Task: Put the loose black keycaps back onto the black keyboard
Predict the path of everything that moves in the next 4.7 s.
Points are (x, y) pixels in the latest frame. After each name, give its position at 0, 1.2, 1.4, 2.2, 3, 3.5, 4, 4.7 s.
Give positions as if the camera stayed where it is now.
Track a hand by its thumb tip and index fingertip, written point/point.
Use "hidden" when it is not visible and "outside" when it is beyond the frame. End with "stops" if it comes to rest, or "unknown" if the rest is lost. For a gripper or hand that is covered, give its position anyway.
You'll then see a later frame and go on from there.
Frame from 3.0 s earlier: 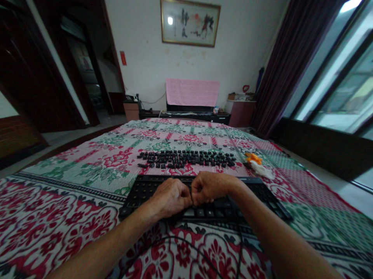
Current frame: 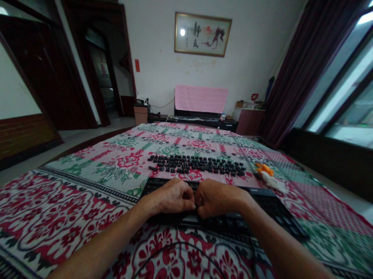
black keycap: hidden hidden hidden (186, 171) (186, 171) (186, 171) (186, 171) (193, 175)
left hand: (192, 207)/(192, 207) (191, 206)/(192, 206) (194, 207)/(192, 206) (195, 208)/(193, 207) (198, 207)/(191, 206) (188, 197)/(189, 199) (158, 176)/(157, 177) (157, 176)/(152, 181)
right hand: (205, 211)/(205, 213) (206, 210)/(204, 211) (204, 207)/(204, 211) (205, 214)/(204, 213) (201, 208)/(204, 212) (203, 201)/(204, 206) (190, 172)/(187, 170) (196, 176)/(194, 176)

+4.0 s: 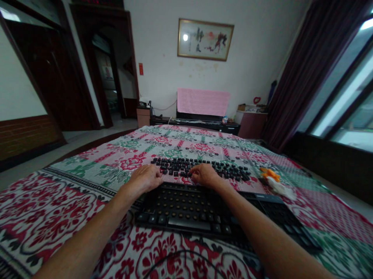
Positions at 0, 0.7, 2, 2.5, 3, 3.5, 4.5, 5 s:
black keycap: (190, 174) (197, 179) (204, 219) (204, 219) (203, 219) (198, 220) stops
black keycap: (186, 174) (186, 174) (186, 174) (186, 174) (186, 174) (186, 174) (187, 175) (199, 181)
left hand: (162, 179)/(160, 180) (161, 179)/(156, 184) (179, 182)/(176, 184) (179, 182)/(177, 184) (174, 181)/(172, 184) (164, 182)/(163, 183) stops
right hand: (194, 175)/(190, 173) (200, 180)/(198, 180) (212, 224)/(205, 219) (210, 225)/(207, 220) (209, 222)/(208, 221) (193, 178)/(190, 177) (190, 177)/(191, 178) (203, 183)/(201, 181)

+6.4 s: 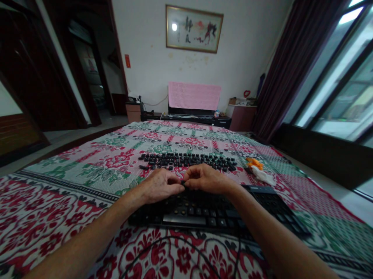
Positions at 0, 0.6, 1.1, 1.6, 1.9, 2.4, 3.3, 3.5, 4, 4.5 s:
black keycap: (183, 184) (180, 184) (182, 206) (183, 209) (182, 210) (182, 210) (182, 211) (182, 211) (178, 210) (178, 210)
left hand: (181, 186)/(179, 190) (181, 181)/(177, 189) (175, 176)/(166, 187) (168, 176)/(164, 185) (167, 173)/(160, 183) (162, 171)/(154, 180) (163, 172)/(155, 181) (162, 172)/(154, 181) (155, 173)/(152, 180) (153, 174)/(151, 178)
right hand: (189, 185)/(185, 185) (184, 186)/(182, 186) (188, 208)/(187, 207) (187, 211)/(188, 211) (186, 214)/(187, 212) (186, 215)/(186, 210) (184, 212)/(187, 210) (186, 209)/(188, 210) (176, 170)/(173, 169) (173, 172)/(172, 171)

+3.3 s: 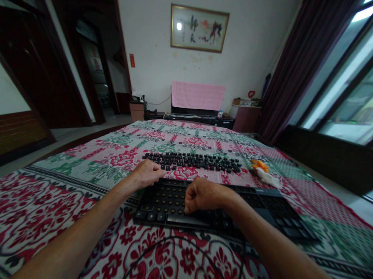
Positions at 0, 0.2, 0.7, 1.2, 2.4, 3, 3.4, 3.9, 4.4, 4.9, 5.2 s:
black keycap: (174, 167) (174, 167) (174, 167) (174, 168) (180, 174) (181, 207) (179, 207) (180, 208) stops
left hand: (167, 171)/(159, 180) (166, 171)/(158, 180) (159, 173)/(156, 179) (157, 173)/(155, 178) (155, 177)/(153, 180) (156, 178)/(154, 180) (155, 177)/(153, 179) (156, 177)/(154, 178) (156, 180)/(156, 181) stops
right hand: (189, 213)/(191, 211) (190, 210)/(193, 211) (180, 170)/(177, 169) (177, 172)/(176, 171) (182, 177)/(181, 176) (189, 211)/(182, 208) (185, 211)/(181, 211) (186, 213)/(181, 210) stops

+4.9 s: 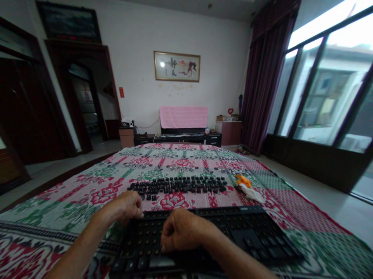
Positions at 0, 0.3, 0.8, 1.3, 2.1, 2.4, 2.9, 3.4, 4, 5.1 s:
black keycap: (163, 247) (162, 249) (161, 250) (154, 250) (151, 251) (152, 250) (154, 251) (155, 242) stops
black keycap: (149, 198) (149, 198) (149, 198) (149, 198) (149, 198) (149, 198) (149, 198) (148, 197) (147, 196) (155, 221)
left hand: (139, 215)/(140, 214) (139, 216)/(140, 215) (140, 215)/(140, 215) (140, 216)/(140, 215) (140, 216)/(140, 215) (140, 216)/(140, 215) (141, 216)/(140, 215) (147, 197)/(149, 194) (143, 196)/(146, 192) (150, 226)/(153, 226)
right hand: (166, 250)/(164, 248) (166, 252)/(163, 247) (166, 250)/(163, 246) (170, 253)/(167, 254) (168, 242)/(171, 253) (169, 240)/(172, 250) (169, 241)/(172, 250) (174, 214)/(174, 221) (160, 197)/(156, 194) (172, 205)/(175, 213)

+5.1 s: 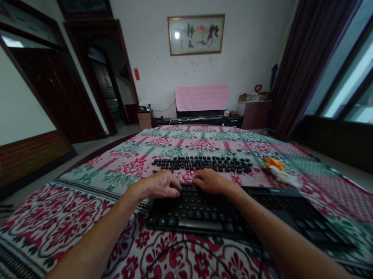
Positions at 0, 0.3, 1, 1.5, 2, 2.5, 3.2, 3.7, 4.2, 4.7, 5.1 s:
black keycap: (180, 191) (183, 206) (182, 211) (180, 199) stops
left hand: (176, 195)/(179, 196) (181, 211)/(183, 213) (180, 213)/(180, 218) (177, 201)/(175, 206) (176, 199)/(175, 205) (177, 200)/(177, 202) (177, 200)/(179, 205) (178, 200)/(181, 201) (178, 200)/(182, 200) (177, 200)/(176, 205) (176, 200)/(178, 205)
right hand: (195, 180)/(198, 187) (195, 181)/(200, 189) (210, 188)/(205, 193) (205, 178)/(201, 184) (199, 174)/(191, 173) (190, 188)/(186, 188) (185, 200)/(187, 198) (189, 191)/(187, 196) (189, 192)/(188, 196) (188, 196)/(187, 198) (184, 199)/(185, 198)

